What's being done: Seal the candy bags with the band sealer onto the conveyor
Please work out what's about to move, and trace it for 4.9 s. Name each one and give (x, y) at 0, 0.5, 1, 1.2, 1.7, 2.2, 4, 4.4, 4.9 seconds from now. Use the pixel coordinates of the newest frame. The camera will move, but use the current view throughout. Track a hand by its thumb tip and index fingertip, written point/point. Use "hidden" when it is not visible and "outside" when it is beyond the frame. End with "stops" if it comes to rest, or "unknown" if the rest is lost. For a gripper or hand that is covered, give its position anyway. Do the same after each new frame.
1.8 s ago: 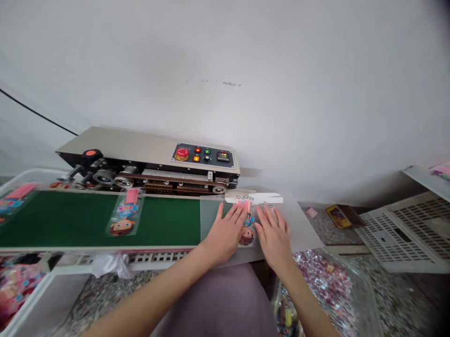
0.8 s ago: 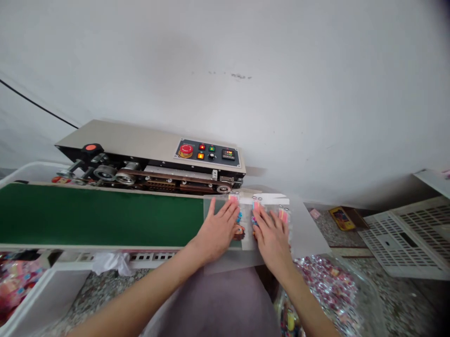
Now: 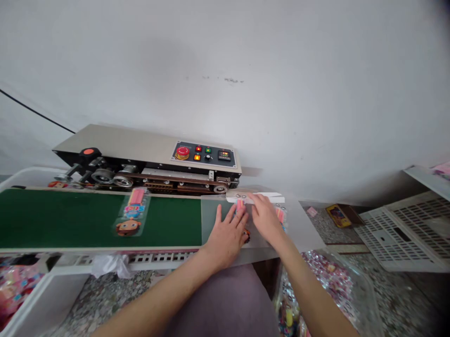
pink candy bag with cartoon girl: (241, 220) (214, 213) (139, 213) (139, 213) hidden hidden hidden hidden hidden
pink candy bag with cartoon girl: (281, 217) (251, 218) (238, 216) (226, 213) (184, 225) hidden hidden hidden hidden
stack of candy bags: hidden hidden hidden hidden hidden outside outside (308, 228) (270, 216)
left hand: (250, 233)/(249, 214) (223, 223)/(221, 208) (238, 239)/(240, 219) (224, 232)/(227, 216) (261, 296)/(266, 271) outside/(327, 317) outside (288, 221)/(291, 216) (256, 208)/(260, 197)
right hand: (258, 207)/(247, 197) (244, 222)/(244, 205) (241, 221)/(236, 205) (228, 217)/(225, 202) (303, 307)/(291, 287) outside/(345, 330) outside (320, 233)/(303, 211) (279, 213)/(268, 201)

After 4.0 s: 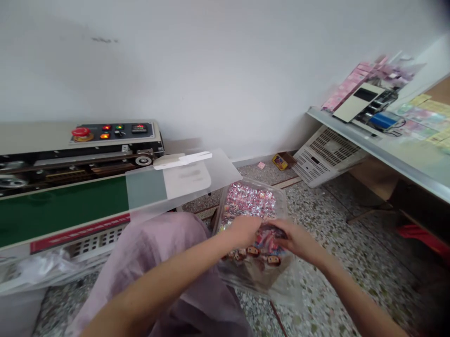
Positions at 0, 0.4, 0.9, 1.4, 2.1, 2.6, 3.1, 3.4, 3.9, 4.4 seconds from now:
stack of candy bags: (264, 243) (199, 165) (184, 169) (200, 172) (198, 176) (194, 175) (191, 171) (191, 172) (193, 172) (195, 172)
pink and yellow candy bag: hidden hidden hidden hidden hidden (159, 174) (149, 182) (119, 192) outside outside
left hand: (253, 235)/(258, 229) (182, 164)/(187, 160) (171, 167)/(175, 158) (186, 167)/(193, 162) (182, 182)/(182, 169) (173, 186)/(174, 173) (158, 188)/(159, 175) (138, 188)/(137, 178) (163, 186)/(168, 173) (147, 192)/(158, 173)
right hand: (273, 239)/(262, 225) (207, 165)/(196, 154) (191, 165)/(183, 159) (203, 164)/(199, 158) (195, 164)/(196, 153) (187, 164)/(185, 157) (167, 171)/(165, 162) (173, 170)/(176, 162) (180, 170)/(177, 162) (175, 178)/(170, 171)

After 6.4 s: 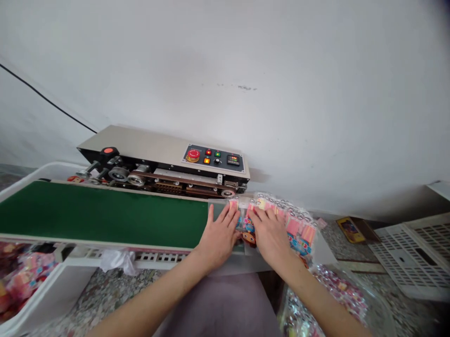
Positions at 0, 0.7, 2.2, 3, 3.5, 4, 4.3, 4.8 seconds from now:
pink candy bag with cartoon girl: (234, 220) (173, 214) hidden hidden hidden hidden hidden hidden
pink candy bag with cartoon girl: (249, 226) (243, 221) (74, 205) (246, 211) (219, 216) (147, 211) stops
pink and yellow candy bag: hidden hidden hidden hidden hidden (252, 218) (242, 217) (240, 225)
left hand: (239, 230)/(242, 213) (249, 235)/(252, 218) (84, 203)/(66, 209) (241, 232)/(247, 215) (229, 230)/(226, 212) (246, 217)/(247, 212) (244, 213)/(245, 204) (237, 216)/(238, 211)
right hand: (257, 224)/(249, 213) (258, 222)/(254, 210) (254, 235)/(250, 223) (255, 201)/(250, 203) (259, 215)/(260, 205) (260, 222)/(258, 208) (271, 233)/(271, 216) (257, 229)/(259, 211)

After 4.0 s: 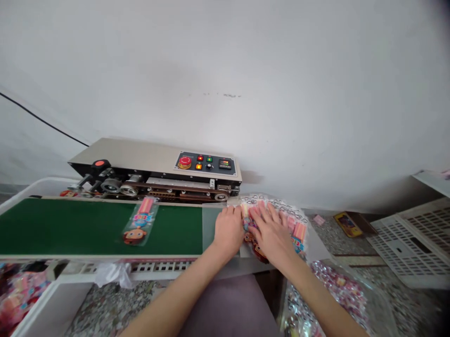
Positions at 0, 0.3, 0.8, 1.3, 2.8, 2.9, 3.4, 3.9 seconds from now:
pink and yellow candy bag: (245, 220) (236, 220) (234, 228) (205, 221) hidden hidden hidden hidden
pink candy bag with cartoon girl: hidden hidden hidden hidden (243, 225) (242, 225) (235, 225) (232, 227)
left hand: (240, 219)/(241, 214) (238, 216)/(238, 207) (231, 219)/(231, 214) (218, 227)/(217, 212) (243, 220)/(245, 211) (245, 219)/(245, 211) (233, 221)/(239, 217) (232, 228)/(236, 211)
right hand: (254, 224)/(251, 210) (265, 234)/(264, 217) (251, 231)/(252, 213) (235, 224)/(244, 207) (254, 229)/(249, 215) (252, 235)/(249, 219) (266, 243)/(245, 231) (263, 233)/(249, 225)

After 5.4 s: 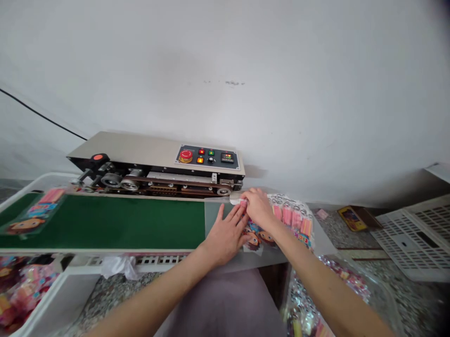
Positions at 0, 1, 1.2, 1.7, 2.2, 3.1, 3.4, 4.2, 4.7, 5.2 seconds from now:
pink candy bag with cartoon girl: (246, 223) (180, 216) (180, 216) (180, 216) hidden hidden hidden hidden hidden hidden
yellow and orange candy bag: hidden (241, 224) (241, 220) (239, 219) (236, 220) (221, 218) (179, 215) (179, 215) hidden hidden
pink candy bag with cartoon girl: hidden hidden hidden hidden hidden (244, 226) (245, 228) (212, 218) (44, 212) (44, 212)
pink candy bag with cartoon girl: hidden hidden hidden hidden hidden hidden hidden (243, 225) (243, 219) (235, 218)
left hand: (252, 236)/(251, 213) (219, 222)/(229, 208) (225, 229)/(232, 219) (235, 226)/(238, 209) (231, 229)/(240, 208) (224, 223)/(227, 207) (240, 225)/(244, 210) (227, 221)/(224, 206) (255, 239)/(253, 216) (245, 237)/(244, 214)
right hand: (247, 199)/(240, 200) (251, 220)/(242, 209) (254, 220)/(249, 208) (254, 224)/(255, 211) (250, 204)/(238, 203) (254, 225)/(249, 211) (253, 222)/(252, 210) (244, 226)/(241, 210) (261, 221)/(261, 208) (250, 204)/(238, 199)

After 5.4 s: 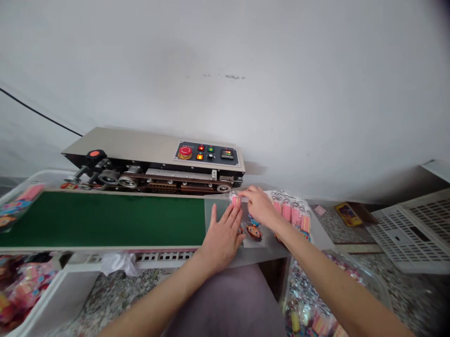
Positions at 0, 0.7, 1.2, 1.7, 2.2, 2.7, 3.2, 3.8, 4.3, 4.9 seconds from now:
stack of candy bags: (290, 222) (291, 224) (275, 220) stops
pink candy bag with cartoon girl: (236, 214) (171, 213) (171, 213) (171, 213) hidden hidden hidden hidden hidden hidden
pink candy bag with cartoon girl: (254, 225) (248, 217) (219, 214) (149, 214) (149, 214) hidden hidden hidden hidden hidden
pink candy bag with cartoon girl: hidden hidden hidden (247, 220) (231, 215) (173, 214) (173, 214) hidden hidden hidden
pink candy bag with cartoon girl: hidden hidden hidden hidden (244, 217) (241, 214) (210, 213) (119, 212) (119, 212) hidden
pink candy bag with cartoon girl: hidden hidden hidden hidden hidden hidden (247, 218) (247, 220) (246, 218) (219, 214)
left hand: (245, 232)/(244, 211) (257, 229)/(257, 211) (231, 220)/(228, 204) (252, 232)/(254, 211) (241, 228)/(242, 208) (252, 232)/(250, 210) (220, 224)/(220, 207) (247, 228)/(246, 212) (254, 233)/(253, 213) (226, 223)/(227, 209)
right hand: (253, 201)/(240, 195) (290, 222)/(290, 209) (243, 212)/(249, 197) (258, 214)/(257, 201) (248, 217)/(250, 203) (255, 204)/(250, 197) (252, 210)/(251, 200) (261, 213)/(254, 202) (252, 198)/(242, 199) (254, 221)/(252, 210)

